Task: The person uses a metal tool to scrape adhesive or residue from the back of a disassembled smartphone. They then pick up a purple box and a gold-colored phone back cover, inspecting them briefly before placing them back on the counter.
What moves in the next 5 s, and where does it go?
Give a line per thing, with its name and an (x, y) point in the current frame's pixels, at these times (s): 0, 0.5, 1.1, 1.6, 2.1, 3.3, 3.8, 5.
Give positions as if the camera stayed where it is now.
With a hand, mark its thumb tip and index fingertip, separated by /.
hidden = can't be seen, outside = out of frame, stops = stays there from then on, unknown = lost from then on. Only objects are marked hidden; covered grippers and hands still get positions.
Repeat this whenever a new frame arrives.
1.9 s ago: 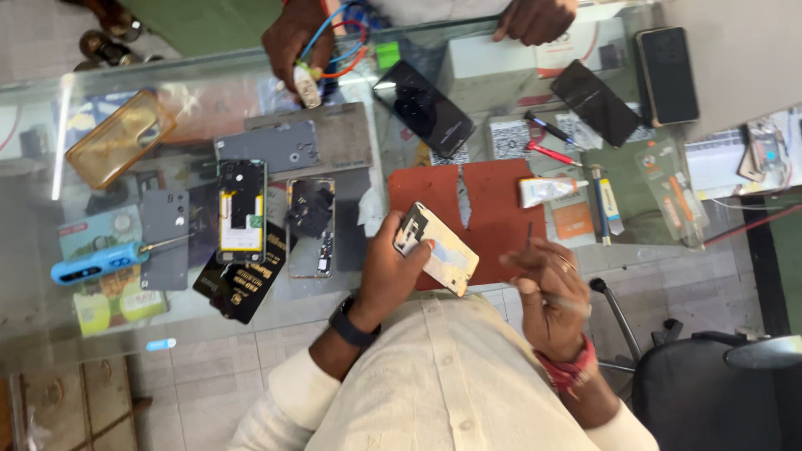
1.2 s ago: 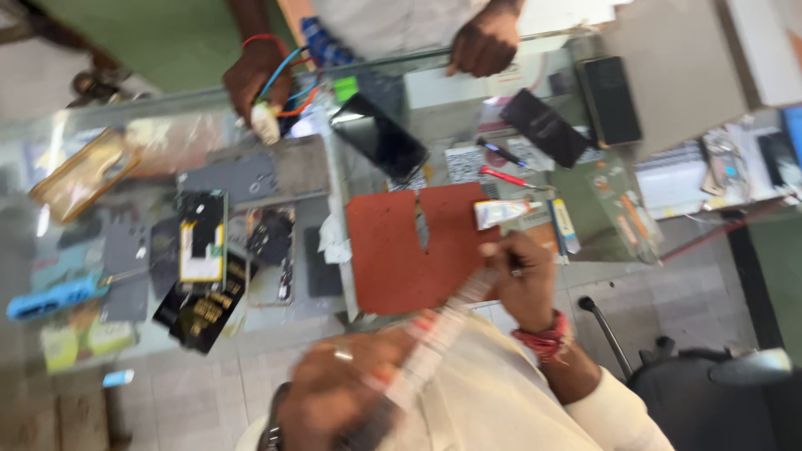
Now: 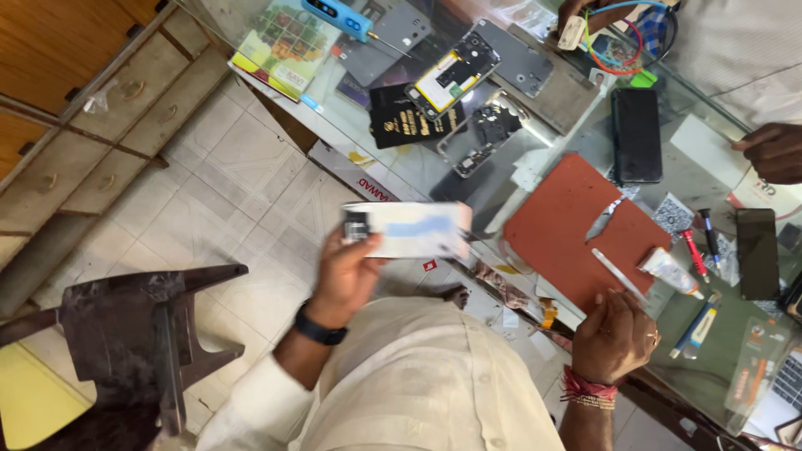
white phone frame with blue strip: (405, 231) (302, 268) (409, 288) (518, 277) (586, 269) (575, 242) (568, 239) (569, 236)
left hand: (376, 237)/(375, 214) (281, 290)/(275, 260) (378, 304)/(371, 293) (415, 288)/(410, 278) (368, 166)/(358, 171) (384, 66)/(350, 38) (396, 54)/(386, 40) (390, 288)/(402, 272)
right hand: (605, 298)/(607, 295) (385, 304)/(387, 277) (422, 295)/(424, 286) (529, 300)/(526, 298) (606, 282)/(594, 288) (575, 252)/(595, 258) (586, 258)/(598, 259) (461, 285)/(460, 273)

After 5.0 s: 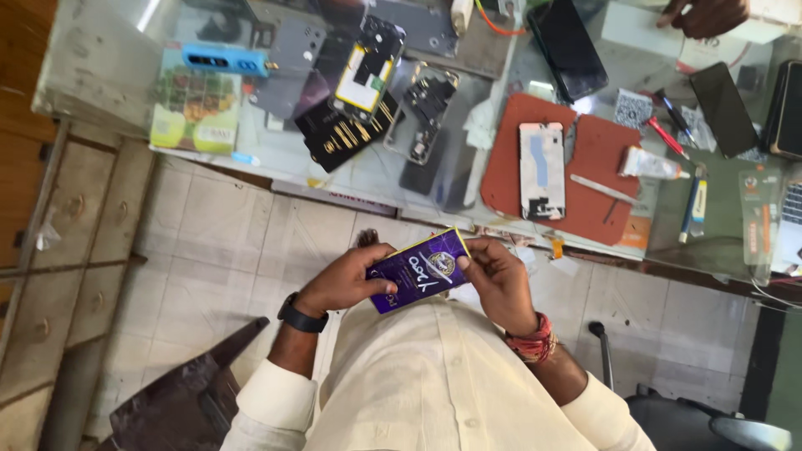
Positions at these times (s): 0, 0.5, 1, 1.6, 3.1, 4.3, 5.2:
purple box: (419, 271) (417, 302) (366, 296) (368, 305) (277, 260) hidden hidden
gold and black phone panel: hidden hidden hidden hidden (458, 226) (648, 237) (605, 160)
left hand: (396, 292)/(401, 271) (418, 319)/(451, 293) (409, 310)/(350, 250) (415, 329)/(356, 267) (225, 283)/(231, 279) (298, 150)/(292, 155) (558, 203)/(563, 203)
right hand: (460, 260)/(455, 249) (445, 262)/(439, 243) (425, 289)/(399, 283) (428, 281)/(415, 270) (508, 222)/(490, 209) (617, 246)/(640, 230) (657, 153)/(586, 136)

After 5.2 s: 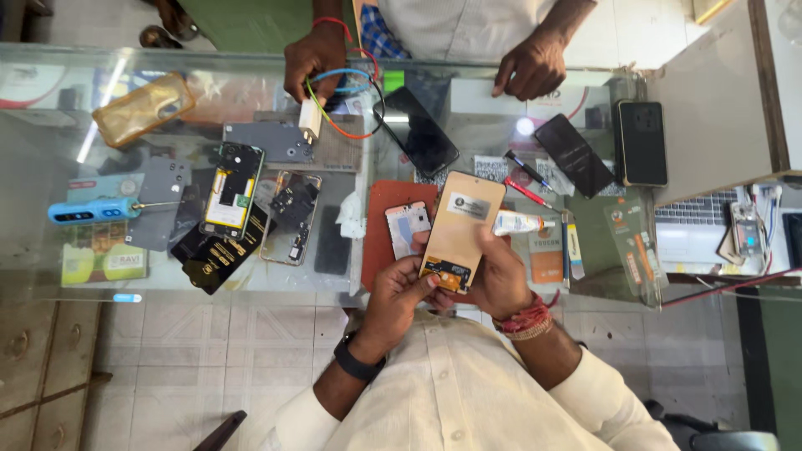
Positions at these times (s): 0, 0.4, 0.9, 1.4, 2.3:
gold and black phone panel: (461, 232) (443, 250) (443, 226) (447, 235) (464, 241)
left hand: (434, 277)/(442, 274) (414, 273)/(425, 268) (395, 269)/(401, 269) (402, 268)/(404, 273) (398, 261)/(388, 237)
right hand: (492, 225)/(439, 214) (435, 259)/(431, 232) (435, 248)/(440, 227) (443, 257)/(448, 230) (458, 262)/(461, 239)

